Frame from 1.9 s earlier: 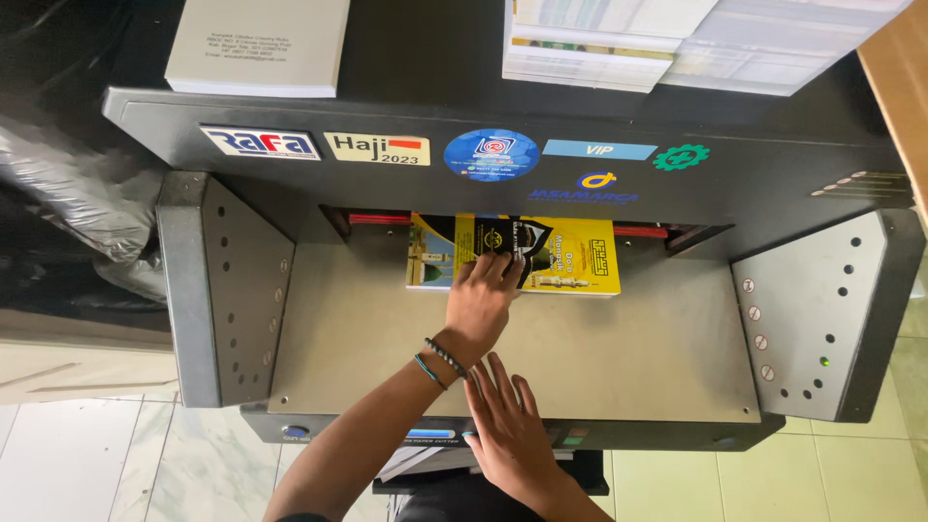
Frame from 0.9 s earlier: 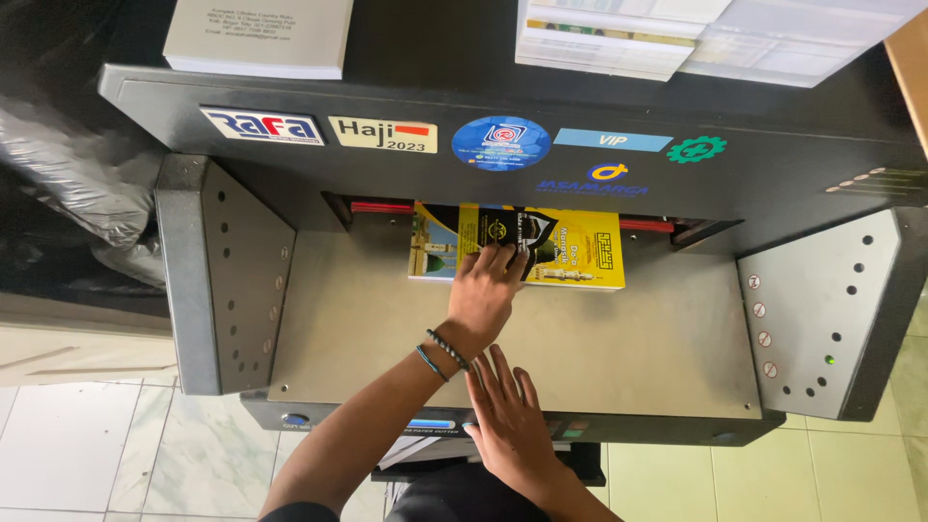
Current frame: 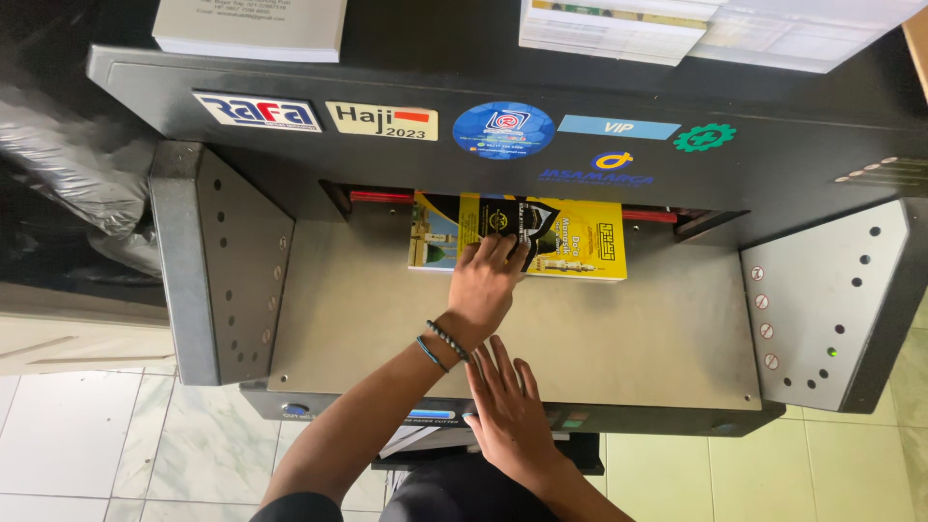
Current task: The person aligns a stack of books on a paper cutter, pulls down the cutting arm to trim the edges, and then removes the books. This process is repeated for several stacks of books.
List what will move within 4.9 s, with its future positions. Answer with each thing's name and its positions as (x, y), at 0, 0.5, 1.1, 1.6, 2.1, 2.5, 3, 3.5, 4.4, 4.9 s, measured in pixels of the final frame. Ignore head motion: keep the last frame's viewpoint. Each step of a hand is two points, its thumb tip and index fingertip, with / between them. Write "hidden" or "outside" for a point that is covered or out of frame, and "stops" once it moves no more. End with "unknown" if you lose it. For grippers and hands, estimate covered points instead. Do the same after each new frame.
left hand: (507, 274)/(523, 252) (503, 275)/(524, 251) (516, 282)/(524, 258) (446, 278)/(408, 234) (448, 277)/(413, 247) (439, 275)/(411, 249) (440, 275)/(407, 245) (442, 279)/(413, 251) (415, 243)/(401, 215) (376, 355)/(371, 330)
right hand: (471, 422)/(468, 366) (470, 422)/(469, 366) (480, 412)/(478, 357) (592, 298)/(628, 245) (589, 289)/(622, 245) (587, 290)/(621, 247) (588, 289)/(628, 244) (587, 291)/(620, 248) (620, 263)/(632, 229) (648, 345)/(674, 314)

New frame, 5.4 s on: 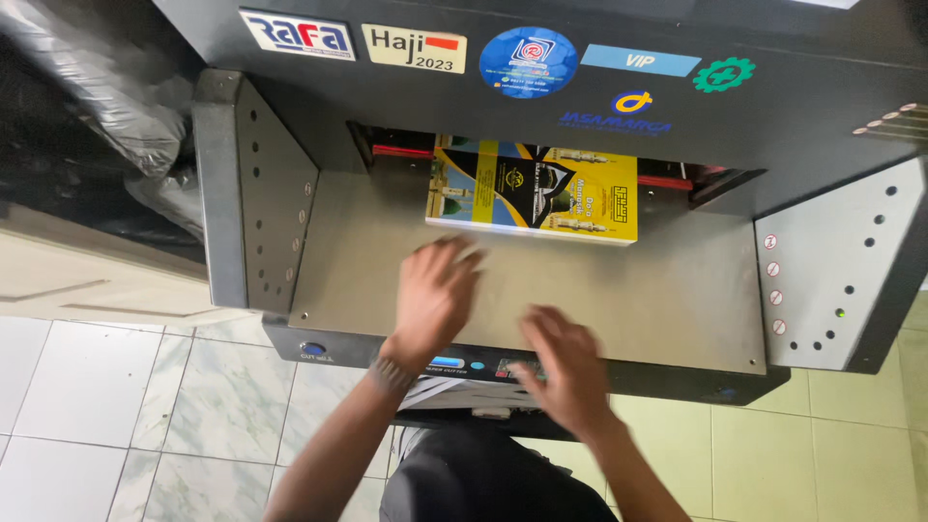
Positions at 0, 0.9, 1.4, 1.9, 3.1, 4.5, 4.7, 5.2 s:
left hand: (480, 274)/(485, 261) (535, 236)/(536, 217) (535, 239)/(535, 218) (533, 239)/(533, 218) (540, 266)/(533, 215) (313, 353)/(301, 345) (315, 353)/(299, 346) (314, 353)/(299, 353)
right hand: (514, 370)/(523, 329) (478, 366)/(482, 308) (477, 366)/(483, 308) (480, 367)/(484, 306) (580, 371)/(592, 347) (734, 390)/(780, 374) (734, 391)/(781, 368) (738, 398)/(779, 367)

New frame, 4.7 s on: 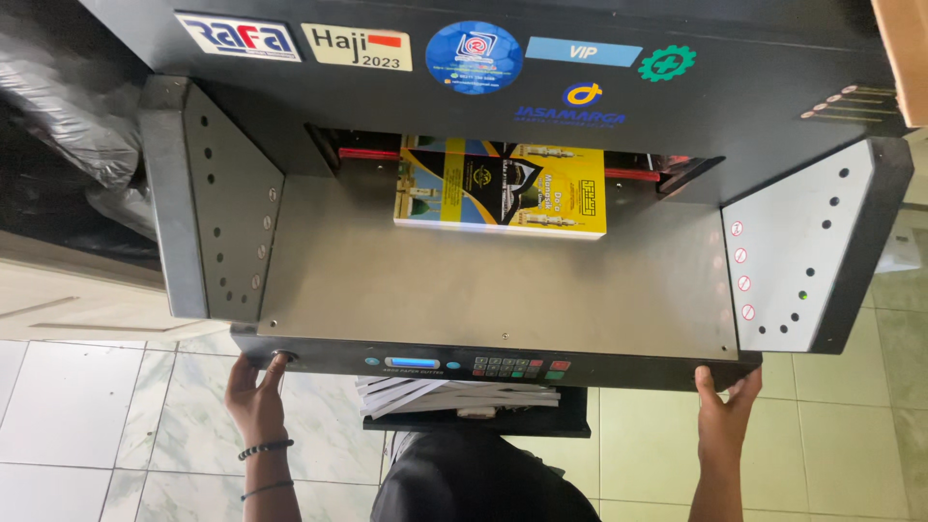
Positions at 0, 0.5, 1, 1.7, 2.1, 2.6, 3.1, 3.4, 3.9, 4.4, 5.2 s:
left hand: (286, 363)/(269, 357) (285, 364)/(270, 365) (285, 364)/(268, 356) (286, 365)/(265, 353) (282, 364)/(258, 355) (284, 365)/(265, 357) (285, 366)/(264, 354) (283, 367)/(267, 353) (296, 376)/(269, 357) (295, 375)/(267, 356) (294, 374)/(235, 358)

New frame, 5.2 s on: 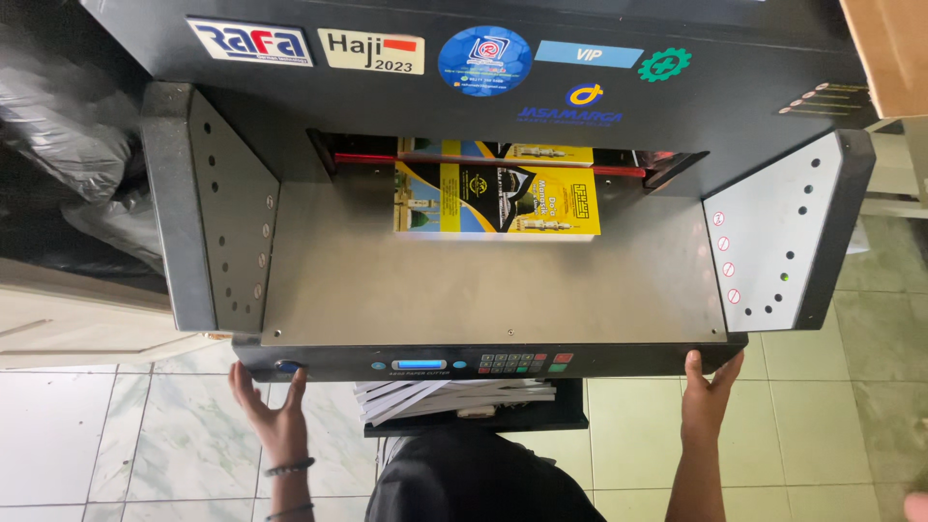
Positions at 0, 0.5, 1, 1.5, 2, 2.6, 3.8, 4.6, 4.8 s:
stack of yellow booklets: (496, 200) (496, 200) (491, 238) (508, 285) (512, 293) (499, 210) (197, 46) stops
left hand: (302, 382)/(239, 370) (378, 282)/(366, 257) (415, 266)/(383, 241) (404, 301)/(398, 279) (430, 320)/(412, 307) (391, 328)/(388, 301) (229, 116)/(246, 93) (497, 177)/(495, 150) (493, 166)/(480, 155)
right hand: (697, 361)/(740, 346) (658, 306)/(696, 287) (568, 235)/(588, 240) (600, 303)/(610, 280) (572, 320)/(602, 300) (740, 232)/(755, 110) (539, 320)/(529, 302) (582, 188)/(605, 167) (573, 172)/(594, 155)

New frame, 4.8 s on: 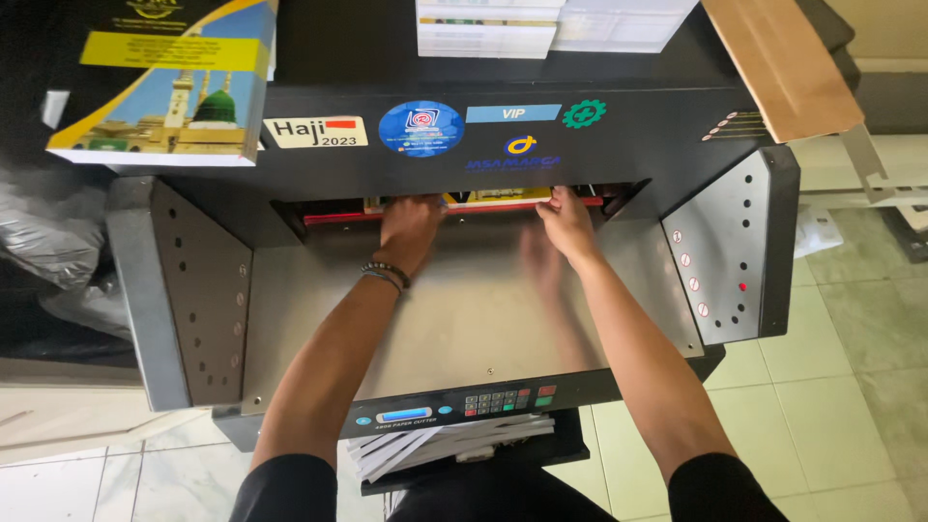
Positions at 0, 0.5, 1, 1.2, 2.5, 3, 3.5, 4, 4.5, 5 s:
left hand: (454, 210)/(441, 202) (461, 219)/(432, 213) (455, 213)/(435, 215) (461, 211)/(440, 208) (451, 211)/(448, 206) (457, 212)/(449, 205) (454, 221)/(450, 202) (455, 232)/(452, 207) stops
right hand: (531, 207)/(549, 189) (551, 201)/(551, 191) (559, 213)/(555, 205) (502, 323)/(496, 297) (449, 410)/(447, 359) stops

